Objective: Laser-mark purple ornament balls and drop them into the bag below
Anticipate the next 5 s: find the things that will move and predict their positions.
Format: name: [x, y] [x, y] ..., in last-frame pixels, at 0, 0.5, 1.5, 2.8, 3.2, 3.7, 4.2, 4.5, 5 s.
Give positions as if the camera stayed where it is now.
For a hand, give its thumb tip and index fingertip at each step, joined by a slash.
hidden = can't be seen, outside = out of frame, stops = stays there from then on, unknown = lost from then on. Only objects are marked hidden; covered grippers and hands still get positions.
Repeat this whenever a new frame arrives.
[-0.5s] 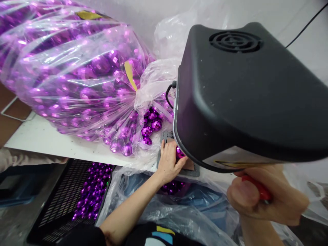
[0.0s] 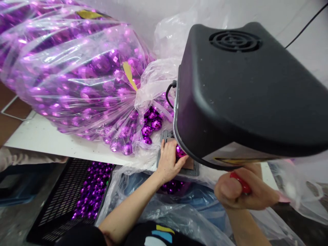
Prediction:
red lever handle: [269, 177] [289, 165] [321, 106] [313, 103] [320, 112] [263, 185] [247, 184] [242, 184] [294, 159]
shiny purple ornament ball: [156, 124] [156, 124] [155, 124] [180, 150] stops
left hand: [187, 156]/[184, 145] [185, 154]/[184, 145] [160, 130]/[156, 118] [185, 154]/[181, 143] [185, 155]/[181, 144] [185, 156]/[184, 145] [185, 156]/[183, 143] [185, 156]/[184, 143] [185, 157]/[182, 146]

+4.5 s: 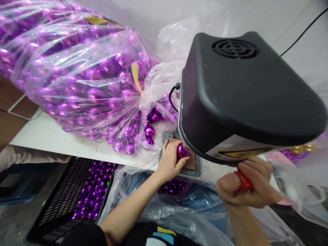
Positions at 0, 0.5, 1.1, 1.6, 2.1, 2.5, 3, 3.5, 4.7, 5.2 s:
red lever handle: [243, 181] [291, 156] [316, 134] [317, 132] [313, 122] [310, 114] [307, 104] [308, 104] hidden [242, 181]
shiny purple ornament ball: hidden hidden hidden [157, 125] [163, 142] [168, 147] [173, 146] [179, 149] [183, 151] [183, 151]
left hand: [187, 156]/[185, 144] [186, 157]/[184, 146] [152, 136]/[156, 129] [162, 128]/[161, 121] [157, 136]/[166, 138] [164, 141]/[169, 139] [177, 150]/[175, 139] [182, 155]/[181, 143] [186, 157]/[187, 144] [186, 157]/[186, 146]
right hand: [224, 169]/[228, 165] [272, 155]/[257, 141] [301, 130]/[266, 120] [298, 121]/[267, 122] [304, 92]/[269, 109] [288, 86]/[264, 103] [284, 85]/[267, 102] [295, 84]/[268, 104] unknown

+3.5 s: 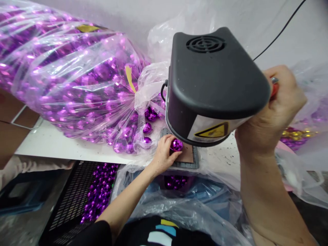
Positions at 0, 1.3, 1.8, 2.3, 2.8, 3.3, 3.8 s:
red lever handle: [274, 87] hidden [232, 166] [235, 165] [280, 120] [281, 110] [281, 105]
shiny purple ornament ball: [176, 145] [181, 146] [180, 146] [181, 146] [176, 173] hidden hidden
shiny purple ornament ball: [147, 128] [147, 128] [147, 128] [147, 128] [147, 128] [151, 138] [152, 132]
left hand: [180, 150]/[178, 139] [184, 151]/[184, 139] [184, 151]/[183, 141] [184, 151]/[181, 139] [161, 154]/[163, 143] [154, 142]/[155, 129] [146, 130]/[153, 126]

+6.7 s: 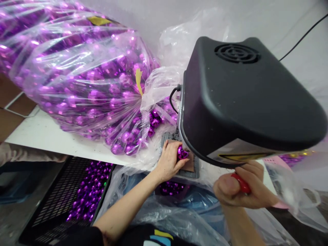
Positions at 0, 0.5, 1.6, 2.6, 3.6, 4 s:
red lever handle: [241, 183] [283, 168] [304, 105] [303, 109] [249, 186] [230, 178]
shiny purple ornament ball: hidden hidden [160, 144] [181, 152] stops
left hand: [187, 158]/[185, 146] [185, 161]/[185, 149] [163, 150]/[165, 135] [186, 157]/[184, 148] [188, 159]/[187, 149] [187, 161]/[184, 146]
right hand: [222, 174]/[227, 168] [264, 167]/[251, 151] [289, 91]/[264, 106] [284, 93]/[265, 105] [226, 173]/[230, 169] [215, 168]/[214, 165]

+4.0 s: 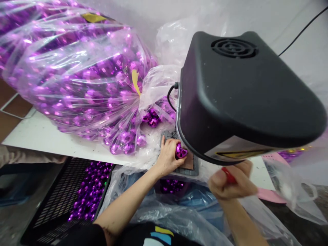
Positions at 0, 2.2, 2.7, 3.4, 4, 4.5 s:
red lever handle: [229, 176] hidden hidden [306, 100] [306, 118] [306, 132]
shiny purple ornament ball: hidden hidden hidden [162, 144] [181, 150] [181, 151]
left hand: [187, 159]/[183, 145] [161, 153]/[163, 149] [149, 123]/[149, 112] [167, 146]/[164, 135] [185, 156]/[185, 146] [188, 155]/[186, 147]

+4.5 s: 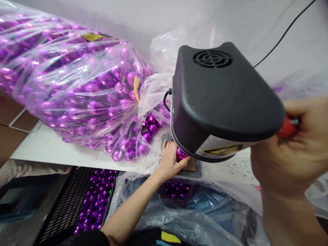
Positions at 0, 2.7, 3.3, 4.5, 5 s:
red lever handle: [287, 126] [281, 99] [281, 101] [240, 178] [268, 172]
shiny purple ornament ball: hidden [167, 148] [183, 153] [183, 153] [183, 156]
left hand: [189, 157]/[187, 149] [172, 149]/[170, 142] [188, 158]/[185, 149] stops
right hand: [248, 116]/[249, 114] [246, 89]/[245, 95] [246, 91]/[245, 96] [222, 167]/[230, 161] [236, 162]/[236, 154]

